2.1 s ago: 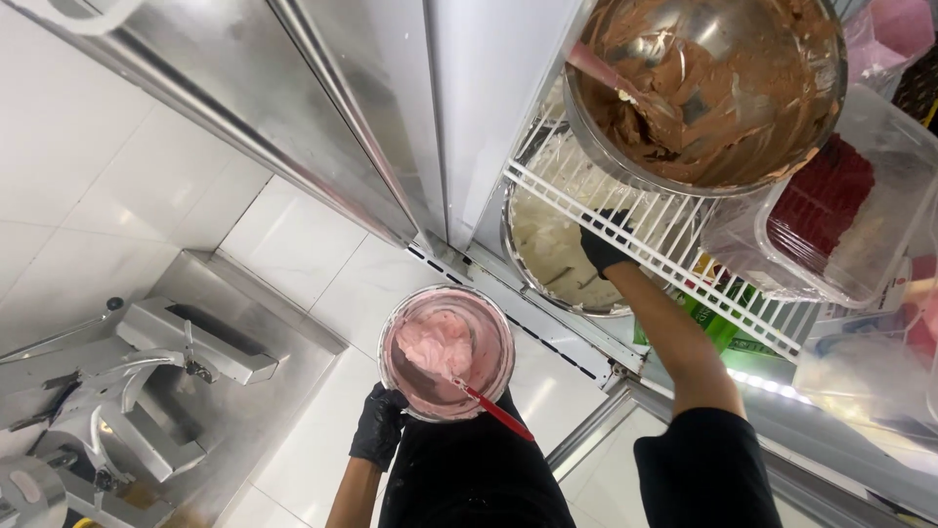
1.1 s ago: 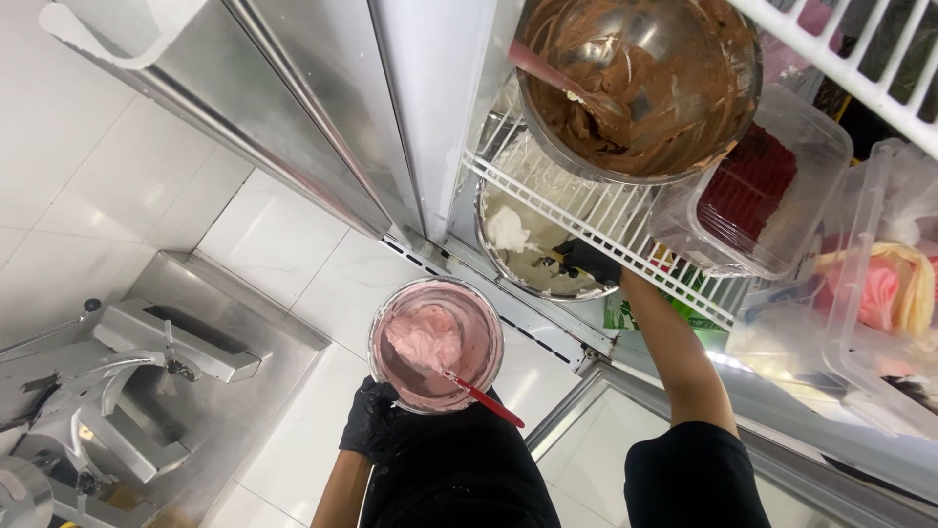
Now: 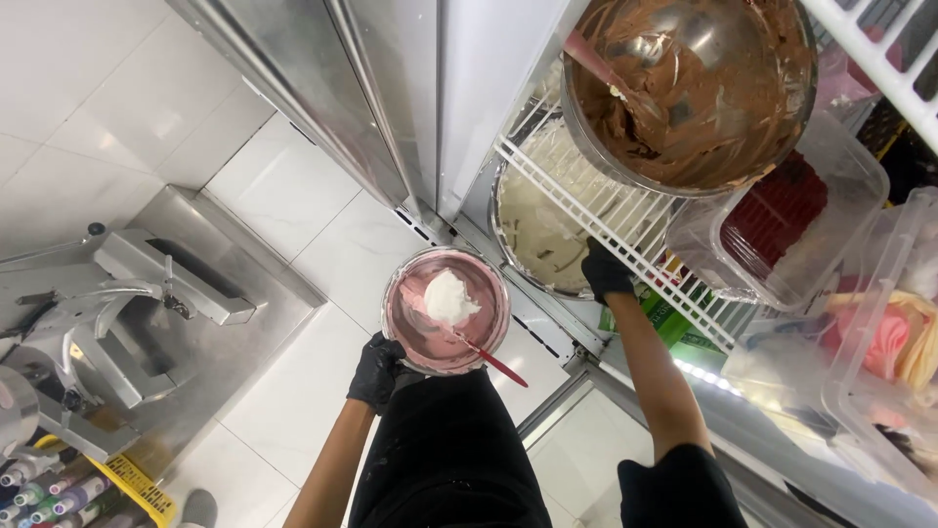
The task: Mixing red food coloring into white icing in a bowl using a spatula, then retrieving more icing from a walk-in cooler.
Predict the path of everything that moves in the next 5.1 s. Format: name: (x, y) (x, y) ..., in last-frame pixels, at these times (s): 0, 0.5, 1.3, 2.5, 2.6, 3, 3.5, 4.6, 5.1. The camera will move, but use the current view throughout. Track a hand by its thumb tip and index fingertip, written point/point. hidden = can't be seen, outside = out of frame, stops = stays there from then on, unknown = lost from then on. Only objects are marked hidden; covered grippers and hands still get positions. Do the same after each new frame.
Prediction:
steel bowl of pink icing: (446, 311) (439, 326) (446, 302) (400, 317) (402, 326) (365, 324) (316, 327) (125, 402) (68, 302)
red-handled spatula: (481, 353) (487, 359) (489, 323) (424, 364) (414, 372) (410, 354) (376, 322) (52, 379) (49, 311)
left hand: (398, 348)/(398, 345) (399, 372)/(398, 364) (400, 338)/(404, 337) (366, 374)/(366, 369) (366, 381)/(364, 372) (346, 387)/(342, 382) (309, 392)/(306, 386) (122, 475)/(92, 453) (100, 370)/(99, 366)
right hand: (590, 253)/(589, 242) (553, 259)/(556, 256) (527, 336)/(529, 315) (445, 384)/(451, 366) (428, 392)/(427, 372) (439, 397)/(432, 380) (384, 358)/(382, 349) (116, 374)/(48, 381) (66, 314)/(69, 300)

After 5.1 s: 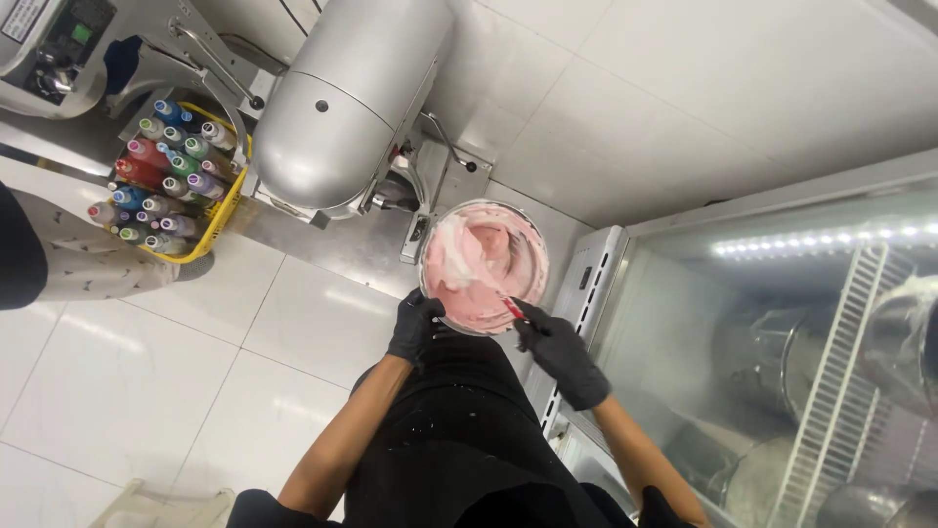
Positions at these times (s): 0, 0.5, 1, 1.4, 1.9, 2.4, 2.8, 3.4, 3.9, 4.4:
steel bowl of pink icing: (482, 267) (458, 258) (351, 331) (207, 490) outside outside outside outside outside outside
red-handled spatula: (506, 301) (514, 240) (408, 362) (296, 478) outside outside outside outside outside outside
left hand: (437, 304)/(436, 297) (425, 307)/(425, 303) (357, 396)/(353, 386) outside outside outside outside outside outside outside
right hand: (517, 324)/(514, 306) (524, 263)/(517, 257) (438, 346)/(408, 343) (330, 450)/(283, 448) outside outside outside outside outside outside

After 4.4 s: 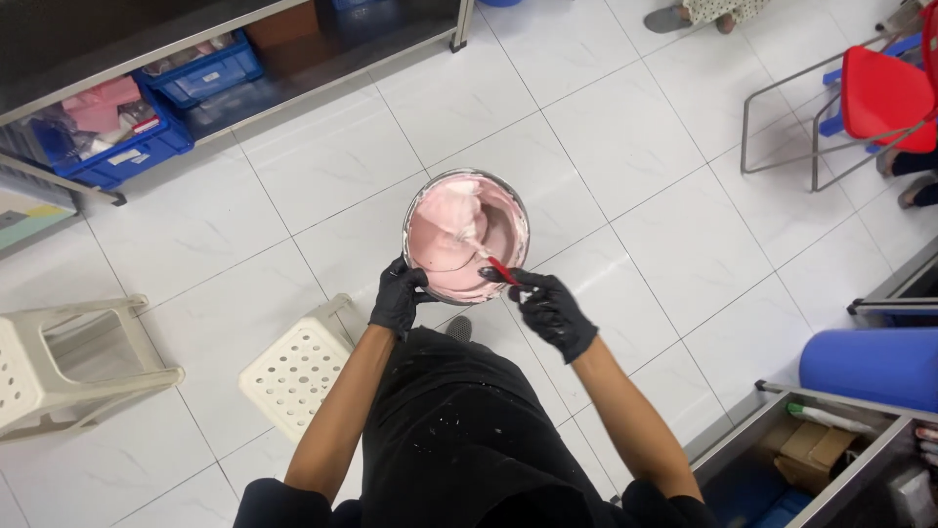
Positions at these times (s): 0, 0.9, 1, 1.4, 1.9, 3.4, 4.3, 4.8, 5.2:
steel bowl of pink icing: (466, 236) (451, 60) (451, 26) outside outside outside outside outside outside
red-handled spatula: (492, 263) (503, 55) (474, 69) (464, 26) outside outside outside outside outside
left hand: (423, 276)/(425, 260) (407, 96)/(407, 78) (406, 67)/(407, 47) (408, 11)/outside outside outside outside outside outside
right hand: (515, 292)/(505, 299) (504, 96)/(500, 93) (490, 85)/(487, 82) (492, 39)/(479, 9) outside outside outside outside outside

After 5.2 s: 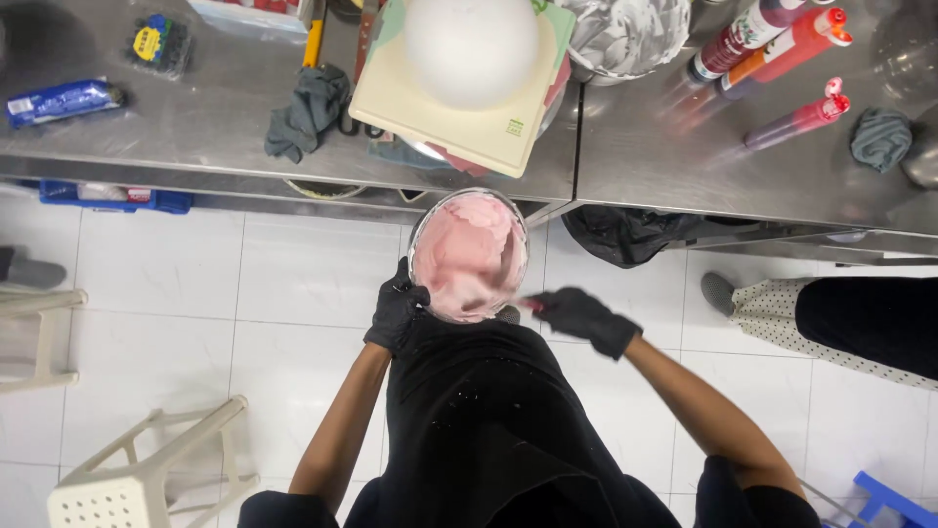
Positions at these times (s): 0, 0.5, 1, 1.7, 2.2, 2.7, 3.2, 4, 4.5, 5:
steel bowl of pink icing: (467, 255) (446, 254) (407, 246) (386, 257) (374, 278) (368, 261) (375, 247) (469, 212) (566, 227) (567, 238)
red-handled spatula: (516, 302) (492, 261) (441, 307) (422, 269) (448, 296) (408, 252) (427, 311) (563, 220) (586, 298) (558, 295)
left hand: (428, 291)/(433, 281) (407, 300)/(406, 281) (380, 297)/(356, 263) (348, 310)/(349, 301) (341, 337)/(342, 316) (335, 328)/(332, 311) (336, 310)/(334, 284) (417, 262)/(413, 226) (500, 267)/(506, 231) (503, 269)/(510, 243)
right hand: (529, 317)/(521, 302) (499, 297)/(500, 295) (472, 322)/(457, 293) (458, 283)/(440, 289) (460, 311)/(444, 298) (441, 285)/(434, 268) (461, 304)/(456, 297) (576, 248)/(575, 224) (627, 320)/(594, 316) (575, 336)/(575, 297)

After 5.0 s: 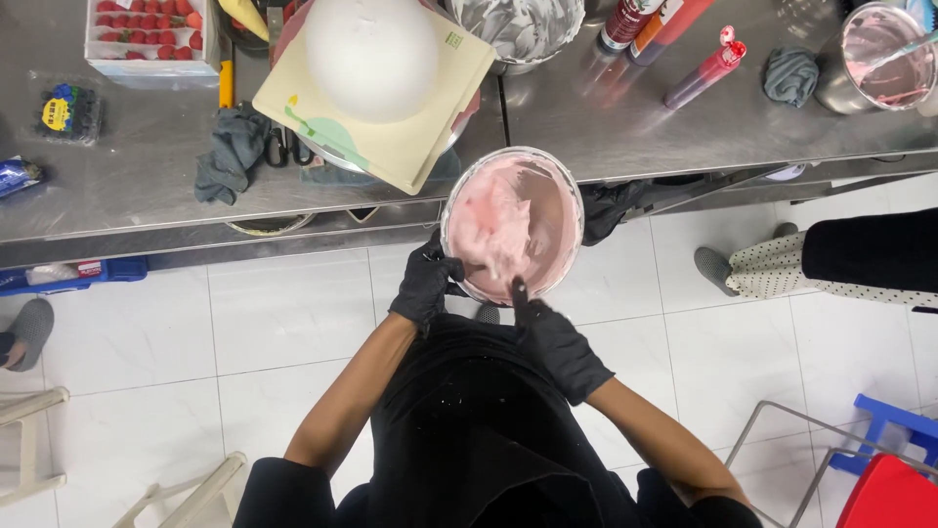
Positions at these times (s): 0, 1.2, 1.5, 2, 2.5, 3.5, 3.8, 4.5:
steel bowl of pink icing: (511, 226) (504, 244) (517, 220) (544, 243) (551, 228) (531, 231) (538, 242) (535, 219)
red-handled spatula: (514, 283) (519, 300) (570, 263) (609, 248) (551, 277) (521, 304) (564, 275) (572, 272)
left hand: (456, 268)/(459, 242) (458, 277)/(448, 238) (465, 260)/(456, 224) (487, 272)/(486, 237) (487, 267)/(490, 249) (472, 267)/(479, 235) (480, 272)/(488, 253) (489, 254)/(489, 228)
right hand: (538, 319)/(531, 282) (551, 318)/(533, 283) (576, 293)/(574, 264) (629, 288)/(623, 269) (580, 302)/(585, 319) (552, 329)/(547, 304) (576, 312)/(574, 276) (581, 293)/(581, 279)

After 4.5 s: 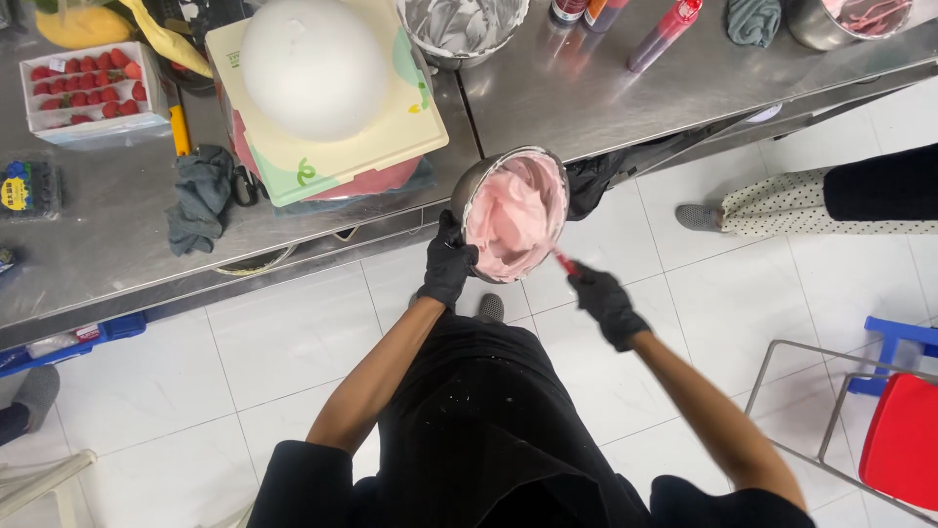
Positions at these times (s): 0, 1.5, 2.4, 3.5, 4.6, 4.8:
steel bowl of pink icing: (510, 214) (528, 114) (515, 126) stops
red-handled spatula: (558, 257) (552, 190) stops
gray cleaning cloth: (199, 198) (199, 198) (222, 224) (392, 302) (376, 298) (389, 296)
left hand: (474, 253)/(469, 226) (484, 197)/(483, 183) (233, 261)/(235, 245) (388, 294)/(400, 292) (364, 273)/(371, 254) (373, 282)/(386, 269)
right hand: (571, 277)/(568, 262) (564, 296)/(575, 318) (408, 312)/(407, 294) (394, 280)/(396, 276) (369, 293)/(364, 284) (389, 270)/(386, 274)

